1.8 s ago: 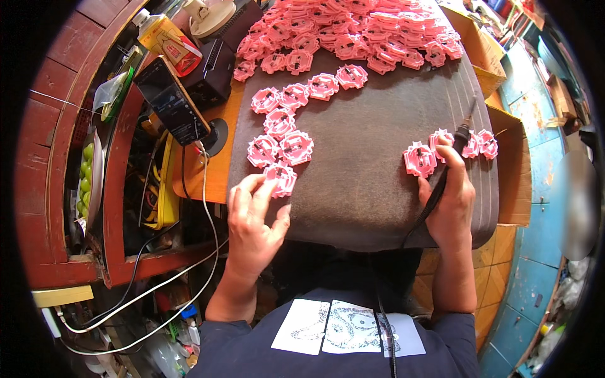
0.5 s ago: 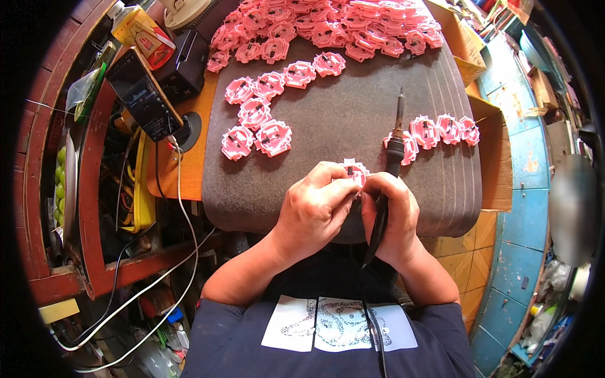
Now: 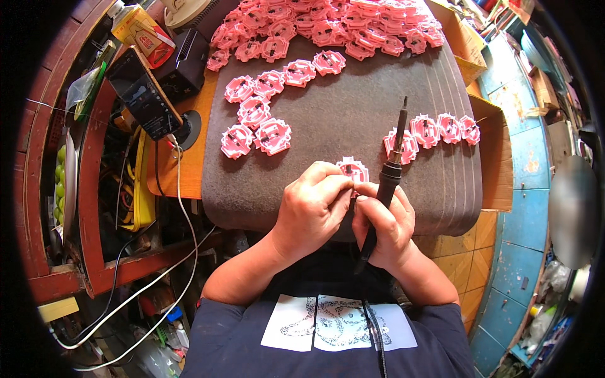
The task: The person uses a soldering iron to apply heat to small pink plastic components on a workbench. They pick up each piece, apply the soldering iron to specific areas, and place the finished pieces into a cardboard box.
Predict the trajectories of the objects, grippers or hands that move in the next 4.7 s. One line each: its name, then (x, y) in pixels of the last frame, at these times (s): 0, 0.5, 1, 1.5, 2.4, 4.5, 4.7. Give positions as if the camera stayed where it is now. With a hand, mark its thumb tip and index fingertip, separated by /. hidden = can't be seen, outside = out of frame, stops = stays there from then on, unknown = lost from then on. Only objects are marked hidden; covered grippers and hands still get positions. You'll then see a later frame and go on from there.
black soldering iron: (390, 174) (399, 175) (395, 229) (386, 233) (397, 227) hidden hidden
right hand: (353, 214)/(358, 197) (361, 217)/(373, 198) (388, 254)/(398, 241) (383, 256)/(389, 245) (391, 254)/(400, 242) unknown

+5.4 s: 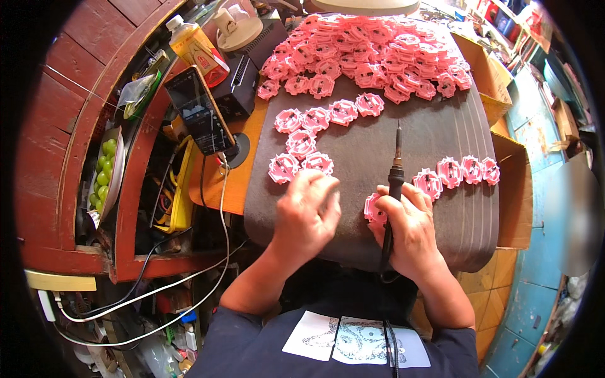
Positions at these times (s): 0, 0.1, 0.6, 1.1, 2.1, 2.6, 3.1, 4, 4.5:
black soldering iron: (396, 178) (405, 168) (418, 177) (412, 175) (429, 191) (409, 192) (425, 229) (403, 253) (402, 253)
pink plastic component: (375, 208) (384, 197) (429, 171) stops
pink plastic component: (318, 165) (318, 165) (373, 198) (376, 201) stops
left hand: (337, 200)/(339, 183) (327, 191)/(326, 172) (372, 218)/(372, 208) (375, 220)/(375, 212) (377, 216)/(381, 206) (373, 215)/(379, 206) stops
right hand: (378, 223)/(379, 200) (387, 212)/(386, 191) (393, 220)/(394, 196) (392, 216)/(392, 202) (389, 225)/(396, 211) (384, 227)/(385, 216) (400, 281)/(424, 242) (397, 277)/(403, 263) (398, 277)/(404, 262)

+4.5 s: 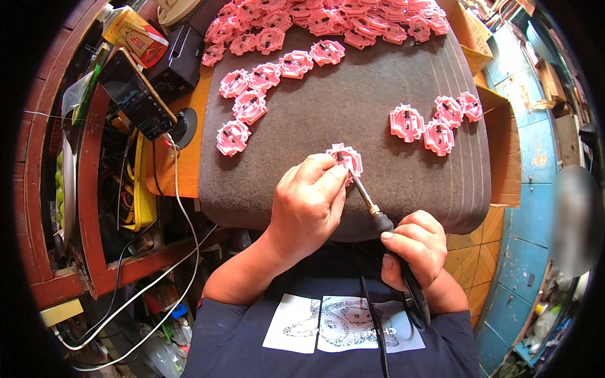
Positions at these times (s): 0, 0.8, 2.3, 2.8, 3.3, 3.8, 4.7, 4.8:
black soldering iron: (382, 223) (397, 160) (371, 131) (369, 129) (405, 112) (364, 156) (374, 131) (372, 131)
pink plastic component: (344, 163) (344, 164) (345, 162) (343, 162) (369, 137) (380, 129) stops
pink plastic component: (233, 137) (233, 137) (233, 137) (233, 137) (239, 137) (330, 164) stops
left hand: (342, 183)/(344, 172) (341, 183)/(343, 171) (342, 181)/(346, 169) (341, 178)/(348, 165) (241, 158)/(233, 145) (321, 188)/(328, 174) (336, 188)/(340, 174) (336, 187)/(339, 173)
right hand: (380, 251)/(384, 234) (373, 203)/(371, 179) (353, 187)/(346, 149) (352, 184)/(345, 147) (379, 153)/(382, 122) (343, 201)/(327, 180) (348, 185)/(345, 160) (348, 186)/(344, 158)

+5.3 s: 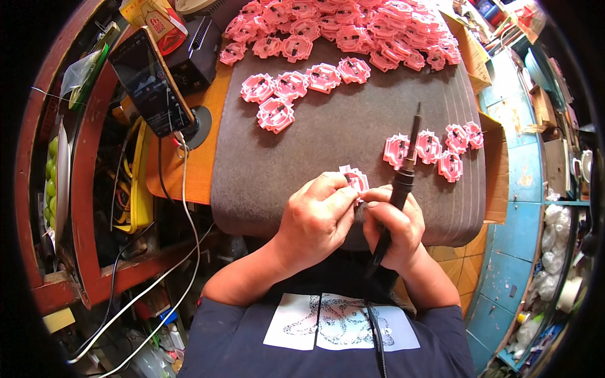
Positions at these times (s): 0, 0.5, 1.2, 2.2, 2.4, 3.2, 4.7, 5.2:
black soldering iron: (403, 181) (388, 180) (393, 242) (388, 239) (388, 240) (406, 183) (401, 187) (371, 171)
left hand: (352, 202)/(357, 189) (348, 201)/(352, 194) (346, 199)/(350, 193) (346, 201)/(351, 194) (346, 201)/(351, 194) (347, 202)/(350, 194) (346, 202)/(350, 195) (292, 156)/(291, 136)
right hand: (362, 221)/(369, 202) (358, 221)/(362, 202) (386, 271)/(392, 249) (384, 266)/(386, 248) (385, 265)/(387, 248) (374, 220)/(381, 198) (373, 219)/(375, 204) (338, 214)/(341, 187)

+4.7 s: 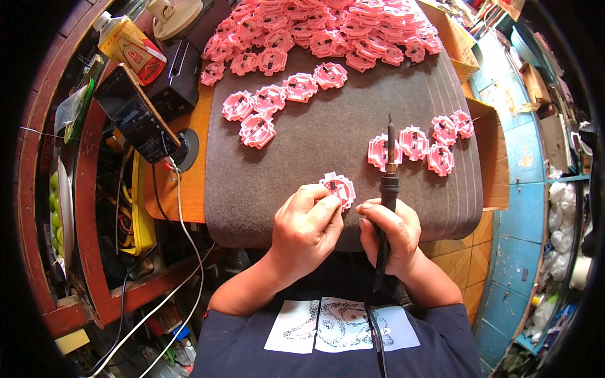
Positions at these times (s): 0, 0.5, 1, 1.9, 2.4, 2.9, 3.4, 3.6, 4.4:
black soldering iron: (389, 187) (355, 175) (396, 141) (350, 164) (352, 157) (350, 183) (363, 179) (379, 194) (357, 236)
pink plastic component: (337, 191) (327, 195) (379, 167) (383, 164) stops
pink plastic component: (257, 130) (257, 130) (299, 175) (313, 189) stops
left hand: (336, 208)/(338, 200) (278, 168)/(273, 149) (308, 195)/(301, 167) (312, 212)/(316, 187) (318, 206)/(319, 193) (315, 205)/(315, 194) (312, 202)/(312, 194) stops
right hand: (364, 222)/(362, 208) (328, 221)/(325, 194) (368, 183)/(368, 158) (332, 214)/(318, 184) (329, 201)/(327, 177) (327, 229)/(318, 207) (330, 225)/(330, 203) (351, 261)/(368, 203) (357, 260)/(360, 244)

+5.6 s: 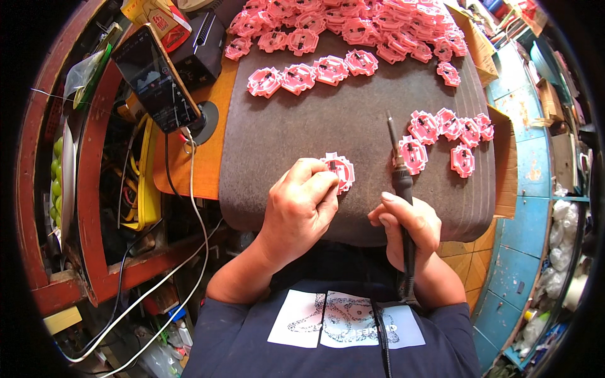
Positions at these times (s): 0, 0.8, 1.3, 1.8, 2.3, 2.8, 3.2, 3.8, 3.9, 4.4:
black soldering iron: (403, 181) (366, 141) (364, 140) (442, 130) (470, 106) (526, 184) (523, 204) (486, 193) (463, 186) (430, 154)
pink plastic component: (447, 124) (447, 124) (447, 124) (447, 124) (483, 116) hidden hidden hidden hidden hidden
pink plastic component: (423, 127) (423, 127) (423, 127) (423, 127) (456, 122) hidden hidden hidden hidden hidden
pink plastic component: (410, 155) (410, 155) (410, 155) (410, 155) (410, 155) (410, 155) (523, 175) hidden hidden hidden
pink plastic component: (337, 173) (339, 171) (338, 172) (332, 173) (360, 169) (414, 123) (505, 151) hidden hidden hidden
pink plastic component: (468, 131) (468, 131) (468, 131) (468, 131) (499, 131) hidden hidden hidden hidden hidden
pink plastic component: (483, 127) (483, 127) (483, 127) (483, 127) (508, 136) hidden hidden hidden hidden hidden
pink plastic component: (361, 62) (361, 62) (361, 62) (361, 62) (361, 62) (361, 62) (361, 62) (384, 115) (393, 148) (395, 156)
pink plastic component: (298, 78) (298, 78) (298, 78) (298, 78) (298, 78) (298, 78) (298, 78) (298, 78) (298, 78) (324, 129)
left hand: (334, 190)/(334, 182) (335, 190)/(336, 180) (333, 192)/(335, 180) (326, 187)/(328, 181) (356, 186)/(358, 179) (416, 133)/(413, 126) (478, 149)/(486, 142) (376, 151)/(377, 105) (380, 181)/(388, 135) (335, 143)/(317, 106)
right hand: (371, 218)/(376, 196) (344, 196)/(342, 160) (343, 194)/(342, 159) (397, 175)/(416, 141) (445, 141)/(462, 111) (505, 185)/(523, 175) (497, 208)/(515, 196) (447, 215)/(467, 200) (423, 214)/(444, 195) (398, 188)/(407, 159)

